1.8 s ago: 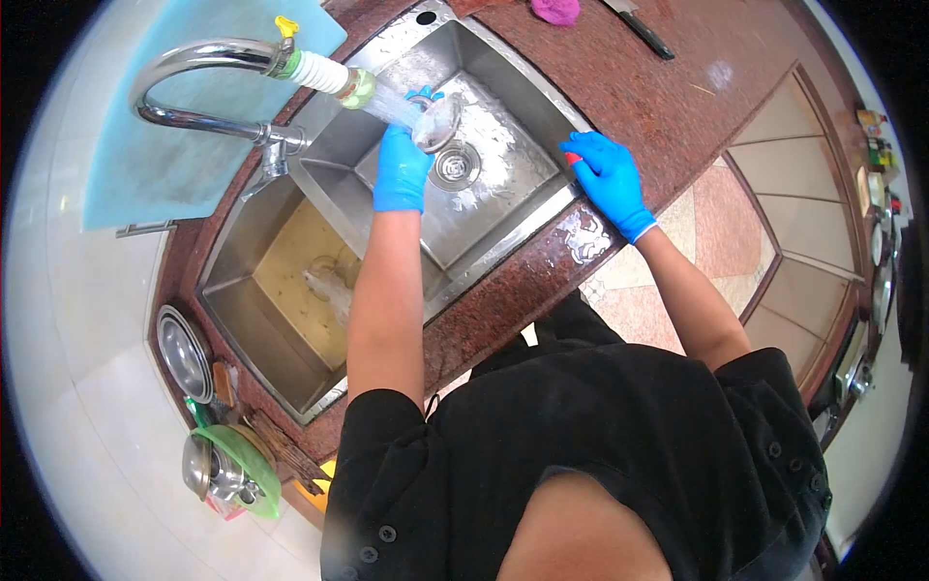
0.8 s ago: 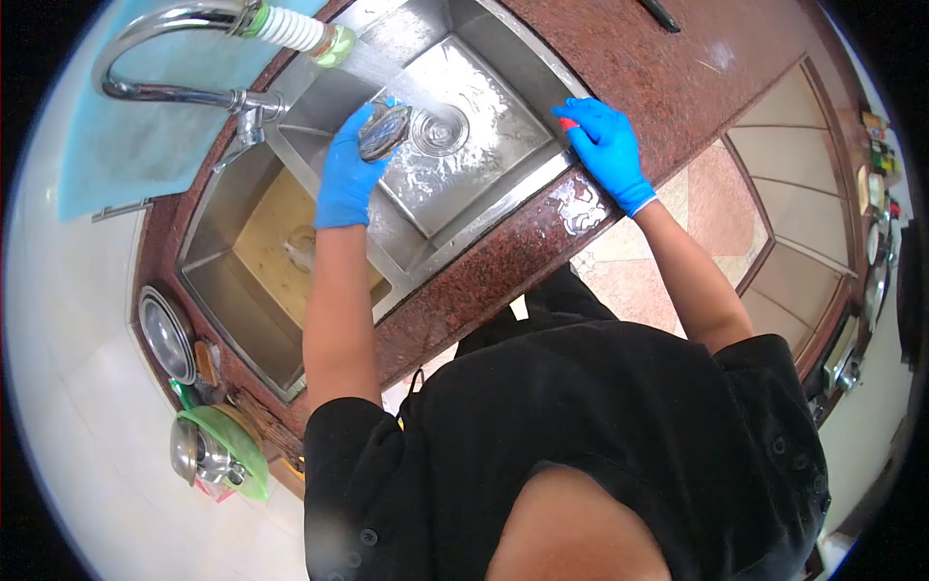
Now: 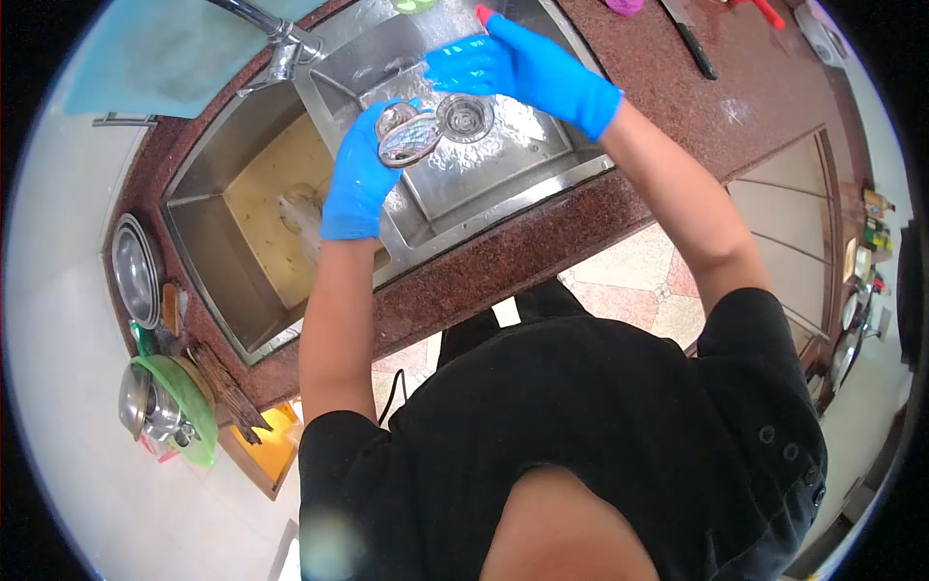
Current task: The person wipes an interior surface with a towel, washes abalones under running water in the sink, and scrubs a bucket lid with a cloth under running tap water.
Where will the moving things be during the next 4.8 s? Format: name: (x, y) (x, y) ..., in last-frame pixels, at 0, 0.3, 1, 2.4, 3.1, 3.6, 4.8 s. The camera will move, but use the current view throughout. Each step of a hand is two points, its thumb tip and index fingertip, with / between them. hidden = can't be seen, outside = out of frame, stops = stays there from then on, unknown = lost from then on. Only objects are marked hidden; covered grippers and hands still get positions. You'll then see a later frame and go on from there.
abalone in shell: (409, 142) (475, 107) (597, 83) (644, 89) (641, 89) (642, 89) (636, 95)
abalone in shell: (395, 119) (457, 91) (584, 89) (627, 100) (623, 102) (623, 104) (616, 109)
left hand: (415, 139)/(410, 111) (439, 65)/(468, 67) (409, 43)/(432, 31) (442, 141)/(411, 97) (434, 112)/(385, 105) (518, 155)/(537, 134) (425, 245)/(406, 230)
right hand: (495, 8)/(435, 49) (490, 77)/(467, 76) (587, 103)/(574, 78) (644, 103)/(623, 75) (640, 104)/(622, 78) (640, 105)/(621, 79) (638, 113)/(619, 91)

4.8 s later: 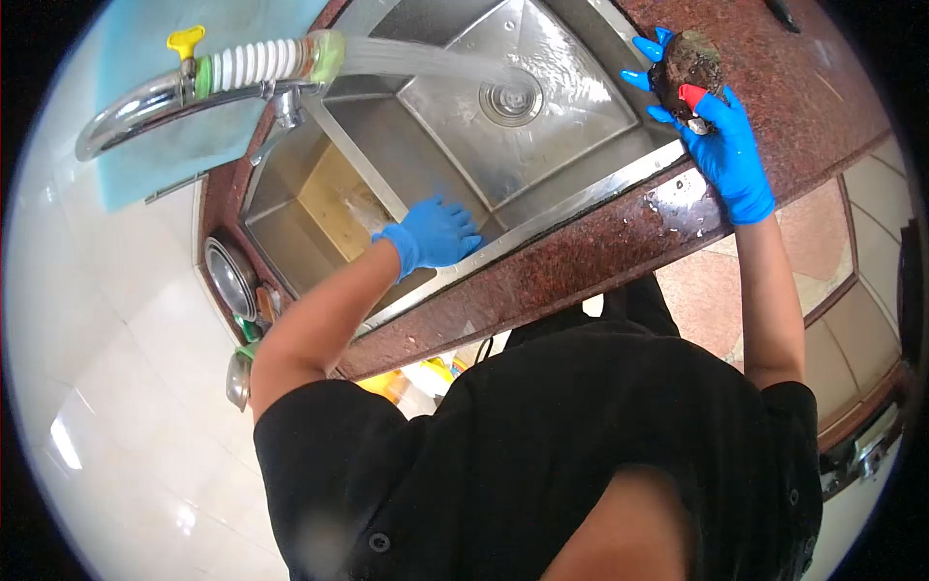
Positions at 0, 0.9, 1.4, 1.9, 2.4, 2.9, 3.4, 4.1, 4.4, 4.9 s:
abalone in shell: (692, 64) (693, 61) (687, 63) (522, 148) (486, 156) (493, 118) (511, 90) (513, 167) (511, 158) (518, 151)
abalone in shell: (668, 86) (667, 82) (663, 82) (489, 152) (467, 151) hidden hidden hidden hidden (448, 134)
left hand: (472, 254)/(458, 235) (492, 55)/(492, 34) (496, 92)/(510, 85) (445, 129)/(498, 103) (449, 136)/(483, 113) (428, 42)/(450, 29) (518, 104)/(499, 83) (512, 197)/(523, 148) (500, 176)/(502, 128) (485, 131)/(487, 97)
right hand: (696, 91)/(671, 57) (697, 88)/(665, 47) (684, 93)/(657, 46) (502, 195)/(481, 108) (454, 214)/(425, 96) (443, 123)/(418, 82) (589, 187)/(568, 155) (596, 192)/(578, 164) stops

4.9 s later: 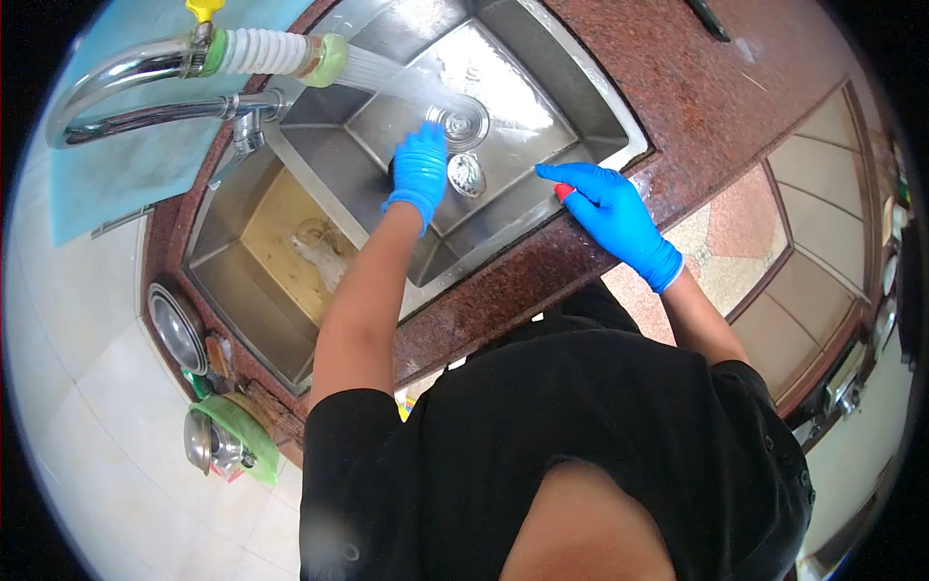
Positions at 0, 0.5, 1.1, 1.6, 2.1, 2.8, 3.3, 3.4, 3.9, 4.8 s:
abalone in shell: (466, 174) (468, 170) (416, 189) (416, 189) (416, 189) (416, 189) (430, 167) (430, 166) (473, 147) (528, 139)
left hand: (433, 157)/(436, 122) (477, 200)/(471, 187) (312, 168)/(301, 147) (416, 66)/(444, 56) (356, 113)/(354, 102) (221, 141)/(187, 138) (449, 175)/(438, 178) (439, 167)/(433, 173) (471, 150)/(473, 154) (467, 138)/(465, 136)
right hand: (564, 193)/(547, 172) (566, 186)/(548, 164) (564, 170)/(543, 151) (540, 173)/(515, 158) (560, 193)/(537, 173) (552, 201)/(529, 182) (571, 194)/(548, 175) (582, 193)/(562, 172) (599, 182)/(580, 164) (513, 174)/(526, 104)

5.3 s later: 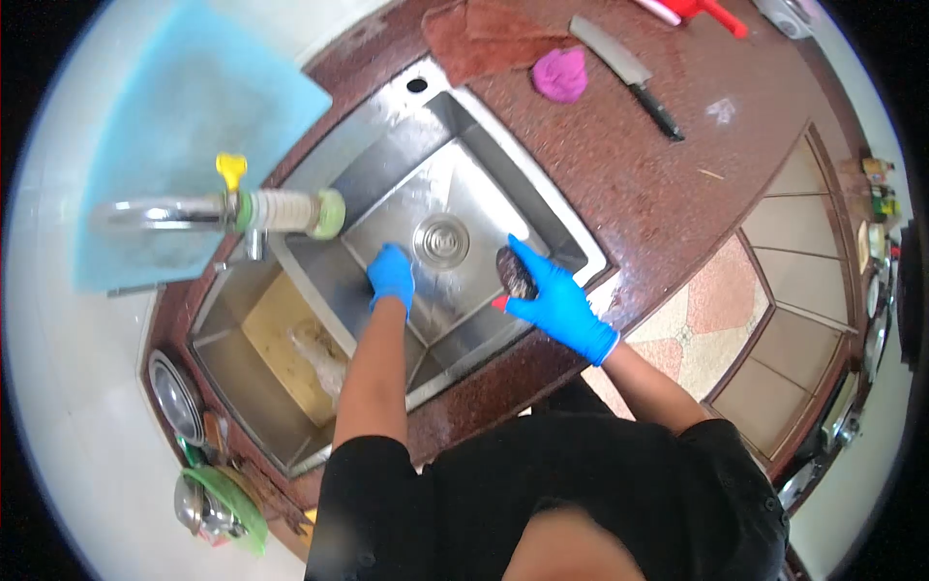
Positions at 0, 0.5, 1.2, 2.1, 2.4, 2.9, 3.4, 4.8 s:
abalone in shell: (514, 273) (496, 226) (517, 41) (517, 41) (517, 41) (517, 41) (517, 41) hidden
abalone in shell: (404, 265) (417, 259) (427, 226) (476, 26) (476, 26) (476, 26) (476, 26) hidden
left hand: (400, 261)/(393, 254) (437, 278)/(419, 261) (457, 244)/(412, 206) (487, 46)/(466, 24) (525, 201)/(510, 163) (425, 468)/(400, 451) (349, 550)/(336, 539) outside/(398, 577)
right hand: (500, 305)/(515, 237) (500, 254)/(501, 178) (535, 54)/outside (691, 302)/(696, 263) (639, 310)/(628, 277) (463, 435)/(441, 388) (354, 543)/(345, 527) (359, 550)/(355, 542)

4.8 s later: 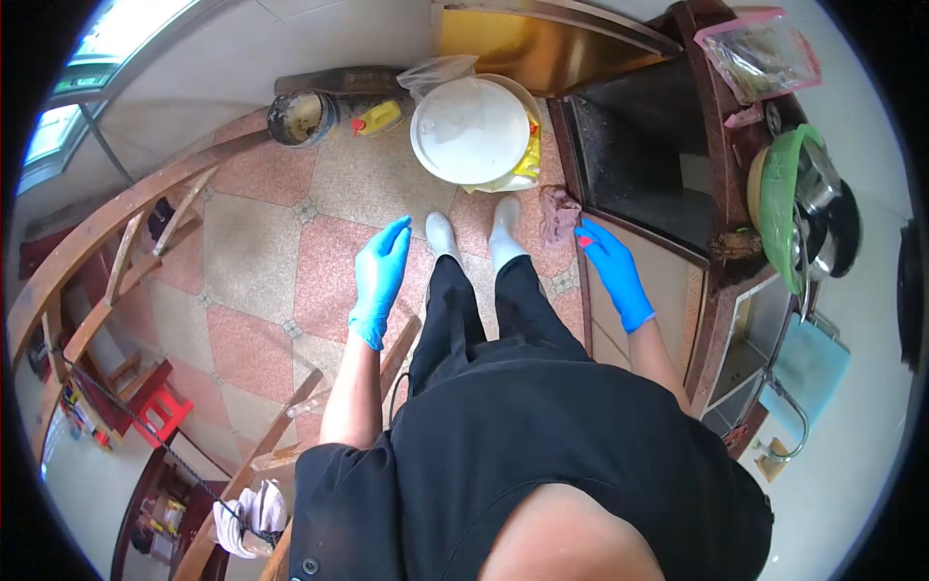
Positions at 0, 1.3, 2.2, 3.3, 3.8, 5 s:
clear plastic zip bag: (436, 74) (486, 156) (540, 197) (503, 181) (502, 173) (502, 156)
left hand: (406, 235)/(404, 221) (402, 215)/(425, 210) (420, 203)/(427, 168) (380, 212)/(388, 179) (388, 214)/(390, 182) (390, 198)/(406, 173)
right hand: (585, 242)/(583, 222) (548, 148)/(525, 135) (644, 233)/(628, 205) (635, 202)/(609, 178) (642, 179)/(606, 164) (622, 146)/(596, 134)

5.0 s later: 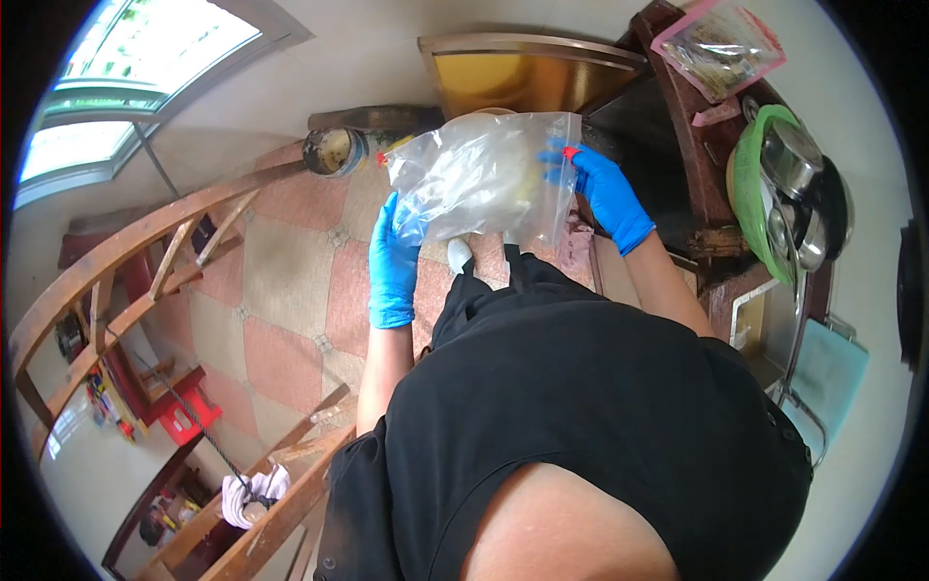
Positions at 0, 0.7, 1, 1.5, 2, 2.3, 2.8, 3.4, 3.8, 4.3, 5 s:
clear plastic zip bag: (485, 177) (475, 160) (455, 180) (325, 191) (425, 215) (425, 215) (425, 215) hidden hidden hidden hidden
white round bucket lid: (480, 161) (480, 161) (480, 161) (480, 161) (480, 161) (480, 161) (477, 164) (477, 142) (476, 162) (579, 202) (706, 427)
left hand: (385, 210)/(400, 192) (412, 196)/(447, 187) (452, 200)/(464, 191) (316, 205)/(316, 204) (320, 194)/(332, 184) (385, 189)/(395, 195) (452, 191)/(452, 202) (448, 170)/(451, 171) (428, 207)/(433, 202) (488, 210)/(493, 193) (674, 460)/(703, 443)
right hand: (571, 154)/(551, 148) (547, 120)/(529, 118) (513, 142)/(496, 141) (582, 171)/(572, 168) (572, 209)/(564, 206) (585, 224)/(575, 221) (602, 277)/(591, 277) (595, 251)/(584, 250) (605, 252)/(595, 246) (594, 376)/(588, 365) (659, 508)/(663, 490)

